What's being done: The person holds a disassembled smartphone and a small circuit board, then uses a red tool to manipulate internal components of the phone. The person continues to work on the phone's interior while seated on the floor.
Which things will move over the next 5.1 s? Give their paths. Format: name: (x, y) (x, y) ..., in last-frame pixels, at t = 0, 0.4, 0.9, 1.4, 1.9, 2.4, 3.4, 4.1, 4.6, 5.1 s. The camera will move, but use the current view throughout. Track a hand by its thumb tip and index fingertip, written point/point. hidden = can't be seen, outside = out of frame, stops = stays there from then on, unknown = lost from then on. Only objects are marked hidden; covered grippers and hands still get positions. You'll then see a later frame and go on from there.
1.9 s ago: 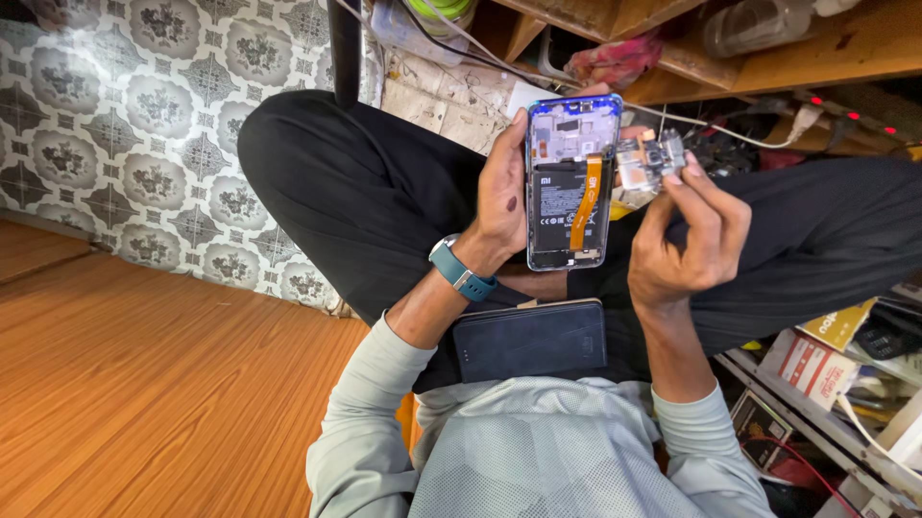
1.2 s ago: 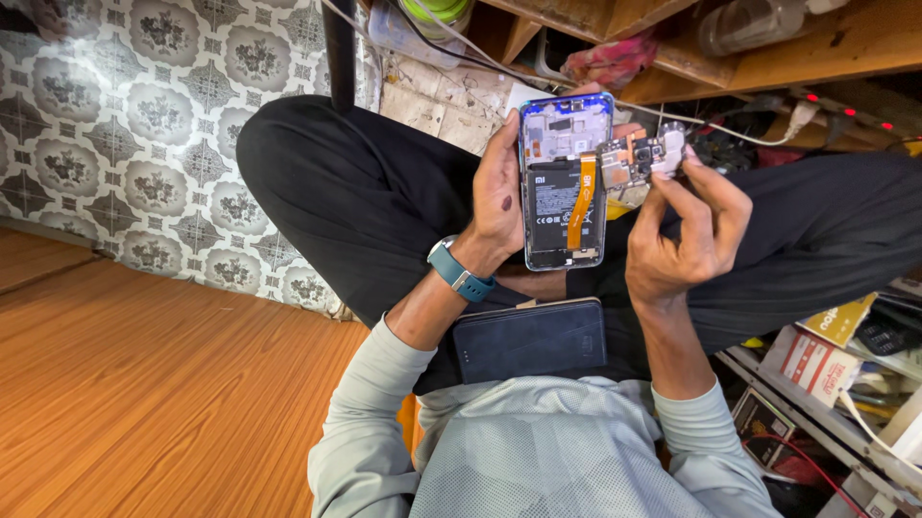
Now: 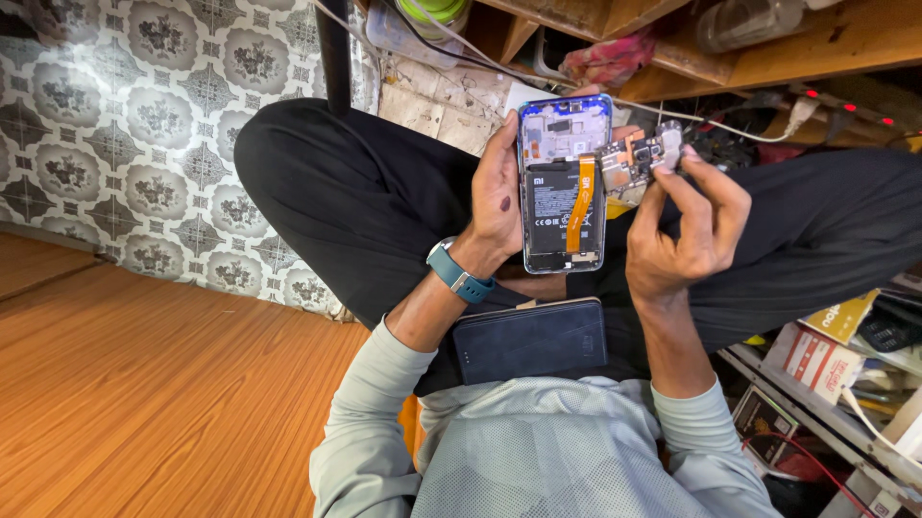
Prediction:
opened blue smartphone: (563, 184) (566, 186) (563, 182) (561, 181) (568, 185) (570, 178) (571, 181) (564, 190) (558, 189) (555, 214)
small circuit board: (640, 155) (644, 162) (644, 139) (645, 138) (706, 133) (689, 130) (669, 137) (653, 143) (671, 131) (581, 46)
left hand: (515, 110)/(599, 101) (516, 110)/(602, 99) (510, 117)/(572, 108) (510, 114)/(570, 110) (516, 109)/(607, 107) (518, 112)/(600, 103) (524, 115)/(590, 94) (517, 111)/(580, 102) (513, 115)/(566, 96) (521, 134)/(592, 143)
right hand: (661, 168)/(666, 168) (670, 169)/(680, 171) (651, 173)/(654, 150) (647, 167)/(669, 132) (696, 161)/(710, 139) (683, 161)/(696, 128) (668, 166)/(687, 121) (654, 170)/(671, 122) (665, 161)/(695, 123) (569, 119)/(568, 67)

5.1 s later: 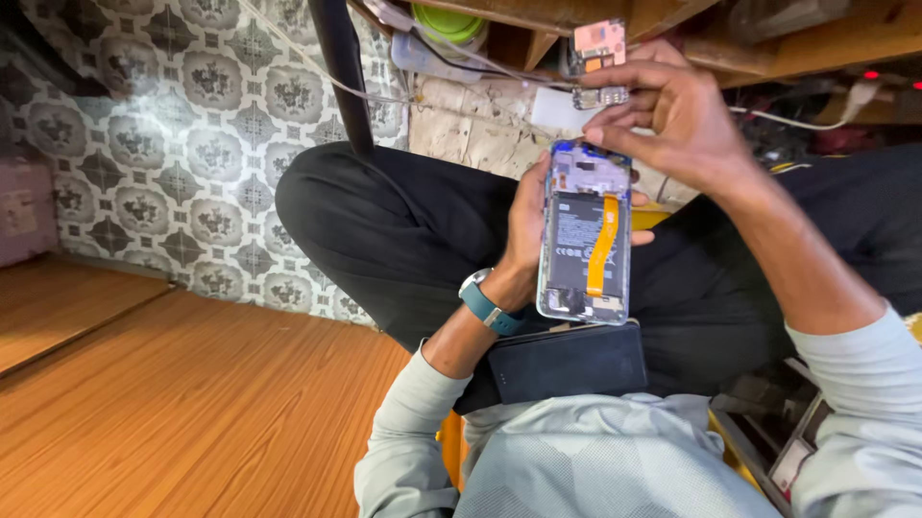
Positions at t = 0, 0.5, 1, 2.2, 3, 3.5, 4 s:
opened blue smartphone: (586, 230) (587, 238) (585, 234) (588, 219) (586, 221) (624, 206) (583, 250)
small circuit board: (599, 63) (581, 92) (584, 88) (603, 53) (596, 60) (796, 96) (656, 168)
left hand: (546, 153)/(621, 156) (545, 161)/(621, 170) (549, 158)/(621, 164) (542, 163)/(603, 153) (538, 154)/(608, 146) (651, 246)/(635, 160) (654, 264)/(603, 188)
right hand: (592, 137)/(588, 85) (586, 144)/(574, 105) (599, 144)/(577, 96) (586, 152)/(585, 67) (599, 141)/(586, 72) (695, 195)/(752, 119) (684, 245)/(655, 172)

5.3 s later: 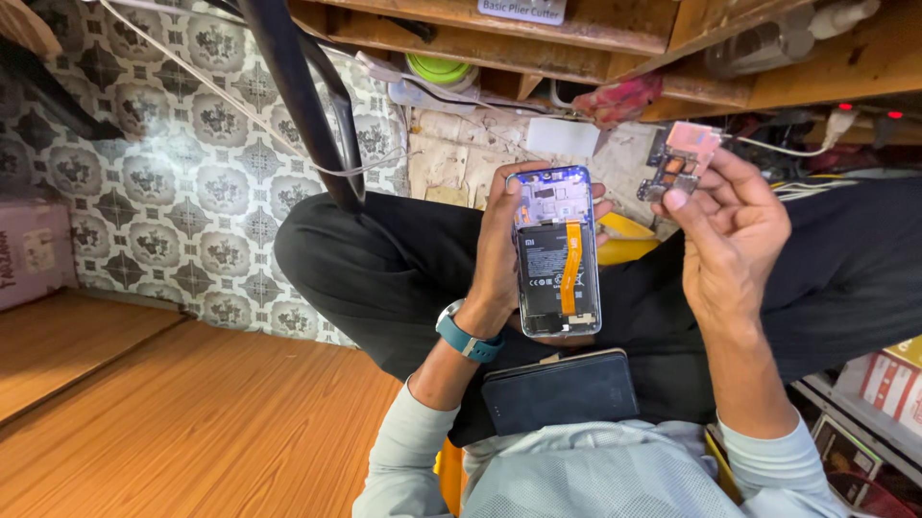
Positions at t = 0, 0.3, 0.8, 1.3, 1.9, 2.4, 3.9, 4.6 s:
opened blue smartphone: (558, 252) (557, 260) (556, 258) (575, 245) (590, 235) (582, 227) stops
small circuit board: (680, 161) (675, 163) (638, 217) (673, 170) (680, 168) (708, 140) (686, 147) (675, 143)
left hand: (513, 179)/(545, 168) (534, 184)/(546, 183) (529, 186)/(544, 185) (525, 178)/(586, 172) (551, 196)/(584, 183) (563, 197)/(587, 184) (579, 210)/(590, 196) (574, 217)/(587, 193)
right hand: (674, 195)/(702, 147) (673, 196)/(696, 152) (652, 220)/(652, 246) (676, 201)/(717, 184) (619, 239)/(670, 170) (619, 204)/(683, 143) (624, 223)/(666, 162) (627, 203)/(668, 139)

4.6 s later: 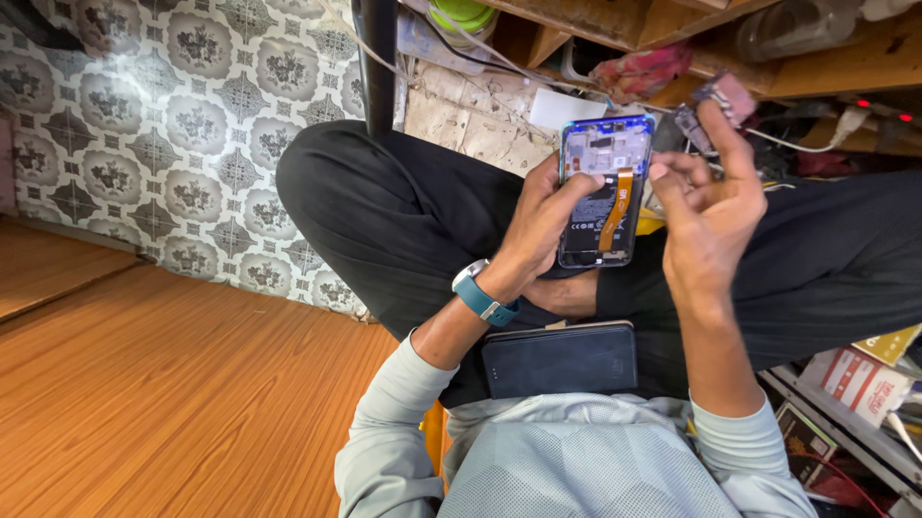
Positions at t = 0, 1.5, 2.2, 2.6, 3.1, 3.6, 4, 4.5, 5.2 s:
opened blue smartphone: (602, 191) (595, 177) (601, 189) (600, 190) (590, 183) (570, 169) stops
small circuit board: (713, 112) (737, 122) (721, 117) (717, 120) (719, 123) (742, 131) (719, 135) (708, 129) (719, 151)
left hand: (595, 180)/(610, 159) (586, 166)/(598, 144) (584, 164)/(598, 146) (581, 163)/(602, 147) (574, 157)/(585, 140) (558, 151)/(567, 132) (553, 153)/(563, 138) stops
right hand: (653, 170)/(706, 107) (661, 173)/(714, 126) (683, 158)/(717, 114) (682, 158)/(711, 114) (696, 159)/(718, 117) (726, 166)/(732, 157) (712, 169)/(750, 144) (717, 155)/(741, 134) (736, 153)/(739, 157)

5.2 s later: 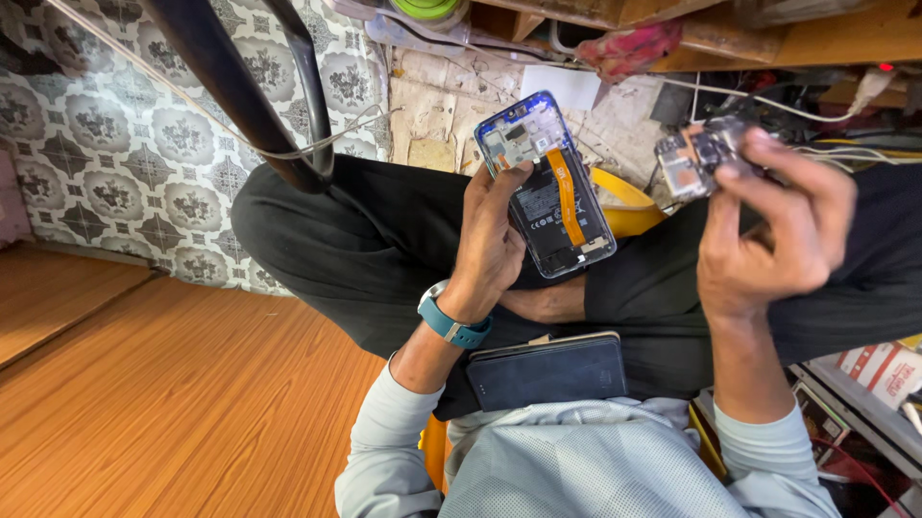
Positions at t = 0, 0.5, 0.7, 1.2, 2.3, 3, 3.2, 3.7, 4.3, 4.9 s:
opened blue smartphone: (546, 184) (558, 192) (569, 198) (583, 195) (582, 196) (580, 189) (585, 196) (608, 222) (622, 231) (620, 228)
small circuit board: (706, 157) (710, 168) (721, 156) (714, 180) (687, 131) (659, 162) (778, 167) (665, 188) (645, 187) (636, 185)
left hand: (523, 163)/(534, 143) (535, 167)/(552, 153) (559, 179)/(567, 158) (583, 190)/(572, 146) (578, 183)/(585, 158) (597, 200)/(579, 149) (604, 206)/(581, 144) (622, 239)/(615, 192) (631, 253)/(628, 200) (624, 246)/(620, 209)
right hand: (726, 156)/(728, 164) (734, 175)/(737, 193) (731, 151)/(755, 158) (706, 199)/(704, 199) (627, 192)/(691, 137) (587, 237)/(656, 156) (709, 214)/(753, 186) (720, 170)/(716, 184) (667, 200)/(658, 215) (657, 200)/(647, 205)

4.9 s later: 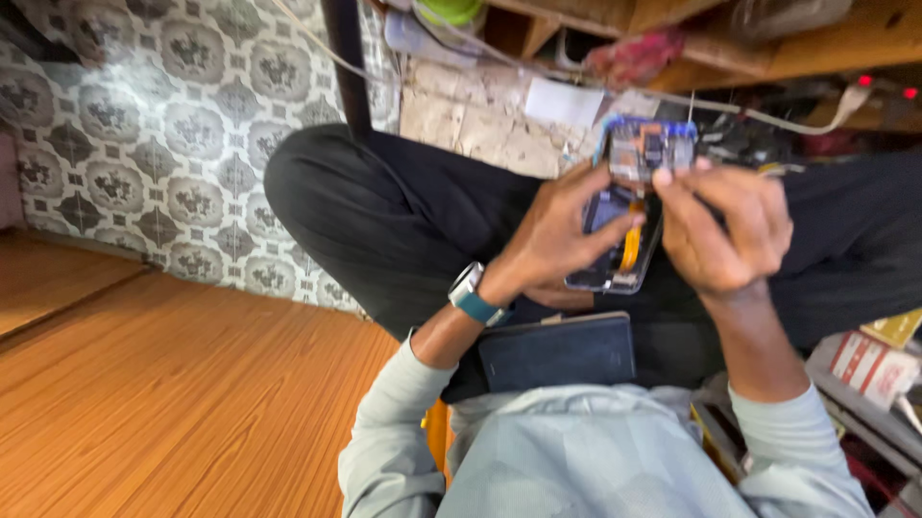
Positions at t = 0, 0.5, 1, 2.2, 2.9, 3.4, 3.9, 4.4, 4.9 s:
opened blue smartphone: (630, 206) (613, 198) (613, 192) (617, 188) (593, 179) stops
small circuit board: (650, 155) (623, 133) (621, 130) (625, 141) (603, 142) (601, 140) (599, 122) (597, 129) (597, 133)
left hand: (633, 223)/(630, 188) (626, 203)/(626, 165) (624, 200)/(625, 164) (617, 205)/(622, 158) (580, 154)/(600, 140) (581, 150)/(602, 141) (576, 146)/(597, 134) (582, 148)/(599, 138) (587, 152)/(593, 141)
right hand: (668, 171)/(660, 172) (642, 151)/(648, 144) (650, 154)/(651, 140) (648, 169)/(673, 166) (637, 176)/(650, 149) (633, 175)/(647, 147) (627, 177)/(639, 142) (631, 165)/(636, 152) (640, 155)/(641, 139)

